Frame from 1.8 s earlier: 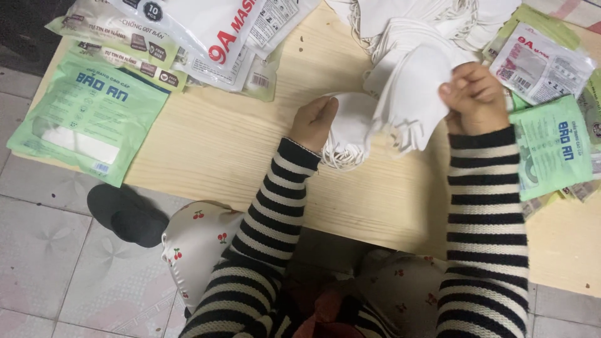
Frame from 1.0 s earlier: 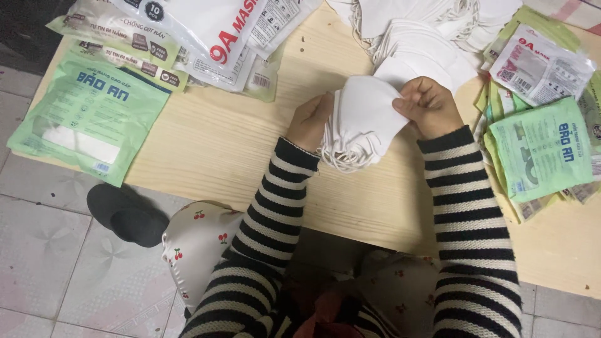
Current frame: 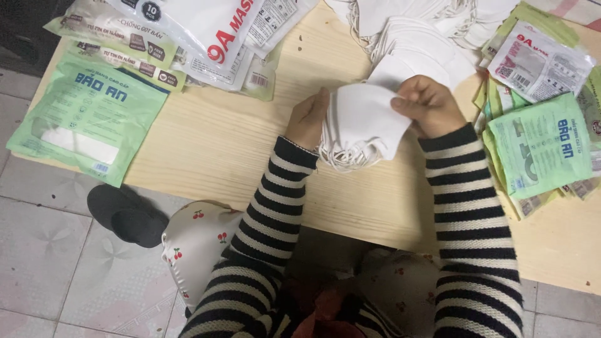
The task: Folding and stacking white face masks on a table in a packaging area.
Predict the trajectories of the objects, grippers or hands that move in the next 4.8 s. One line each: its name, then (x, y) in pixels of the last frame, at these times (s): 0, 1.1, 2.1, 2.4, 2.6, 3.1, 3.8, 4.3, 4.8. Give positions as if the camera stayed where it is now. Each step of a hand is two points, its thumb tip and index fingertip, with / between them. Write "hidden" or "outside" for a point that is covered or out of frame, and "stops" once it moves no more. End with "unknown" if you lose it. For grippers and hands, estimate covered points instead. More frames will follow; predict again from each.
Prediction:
stack of white face masks: (346, 134) (352, 124) (350, 127) (350, 122) (349, 118) (347, 135) (357, 123) stops
white face mask: (408, 73) (421, 73) hidden hidden hidden hidden hidden hidden hidden
white face mask: hidden hidden (413, 88) (416, 90) (428, 79) (371, 113) hidden hidden hidden
white face mask: hidden hidden hidden hidden hidden hidden (409, 80) (410, 83) (426, 66)
left hand: (328, 91)/(338, 107) (333, 108)/(342, 103) (341, 105)/(335, 110) (329, 103)/(332, 98) (331, 98)/(338, 98) (335, 93)/(343, 101) (338, 93)/(343, 111) (336, 97)/(344, 103) (333, 100)/(340, 106)
right hand: (389, 101)/(397, 93) (445, 71)/(453, 76) (420, 103)/(453, 72) (449, 81)/(452, 79) (463, 68)/(468, 67) (400, 90)/(400, 89) (412, 93)/(445, 66) (435, 94)/(444, 80) (466, 66)/(471, 67)

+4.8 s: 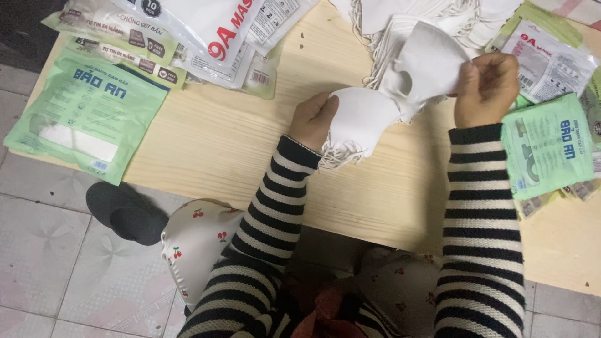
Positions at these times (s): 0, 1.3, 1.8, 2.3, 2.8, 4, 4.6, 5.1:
stack of white face masks: (357, 122) (363, 125) (364, 125) (360, 123) (345, 128) (351, 128) (365, 121) (353, 123)
white face mask: (430, 65) (368, 120) hidden hidden hidden hidden hidden hidden
white face mask: hidden (410, 80) (411, 80) (446, 68) (389, 94) (369, 99) (370, 115) hidden
left hand: (335, 98)/(342, 105) (342, 94)/(350, 100) (343, 94)/(349, 107) (336, 100)/(343, 108) (330, 97)/(334, 105) (325, 90)/(334, 87) (338, 99)/(343, 92) (333, 106)/(331, 73)
right hand: (470, 65)/(476, 66) (415, 102)/(439, 78) (414, 101)/(437, 88) (473, 60)/(489, 66) (409, 75)/(419, 74) (405, 79)/(403, 81) (421, 96)/(461, 69) (442, 82)/(450, 75)

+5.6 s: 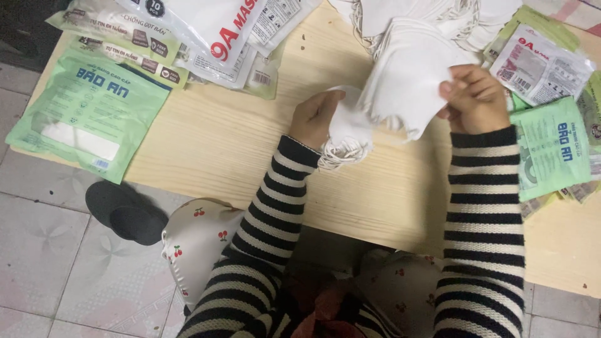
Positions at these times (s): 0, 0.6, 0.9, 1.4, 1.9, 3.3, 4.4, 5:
white face mask: (408, 88) (368, 119) (401, 87) (360, 114) hidden hidden hidden hidden
white face mask: hidden hidden hidden (415, 66) (410, 75) (363, 116) (356, 105) hidden
left hand: (332, 97)/(344, 95) (331, 93)/(338, 100) (328, 97)/(333, 103) (334, 101)/(336, 104) (334, 106)/(336, 87) (332, 94)/(341, 97) (324, 88)/(331, 84) (321, 88)/(326, 92)
right hand: (438, 85)/(446, 78) (397, 110)/(397, 100) (428, 85)/(429, 79) (398, 96)/(398, 94) (411, 99)/(445, 71) (391, 104)/(395, 100) (401, 87)/(403, 89) (419, 87)/(435, 78)

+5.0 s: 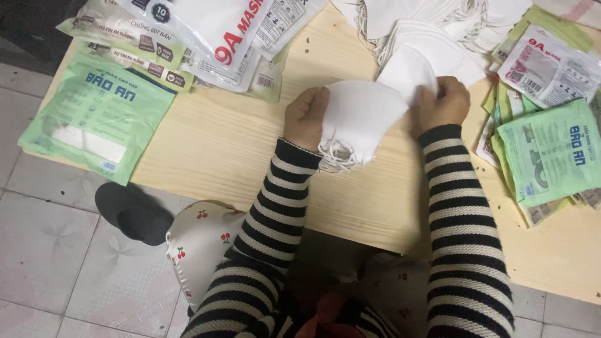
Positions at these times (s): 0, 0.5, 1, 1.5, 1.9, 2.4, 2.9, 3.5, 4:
stack of white face masks: (359, 120) (353, 124) (347, 131) (354, 125) (333, 109) (338, 109) (354, 117) (335, 109) (356, 134)
white face mask: (409, 75) (404, 93) (372, 110) (358, 117) hidden hidden hidden hidden hidden
white face mask: hidden hidden hidden (417, 65) (417, 65) (417, 65) (417, 65) (419, 83) (363, 128)
left hand: (324, 90)/(330, 93) (325, 92)/(326, 107) (327, 89)/(337, 86) (325, 86)/(340, 88) (308, 77)/(316, 69) (305, 81)/(312, 73) (326, 92)/(331, 85) (319, 86)/(309, 79) (341, 97)/(344, 86)
right hand: (424, 88)/(440, 78) (426, 82)/(429, 80) (395, 96)/(397, 96) (377, 103)/(381, 103) (369, 100)/(379, 90) (352, 124)/(366, 98) (421, 90)/(445, 60) (433, 90)/(441, 84) (373, 129)/(380, 127)

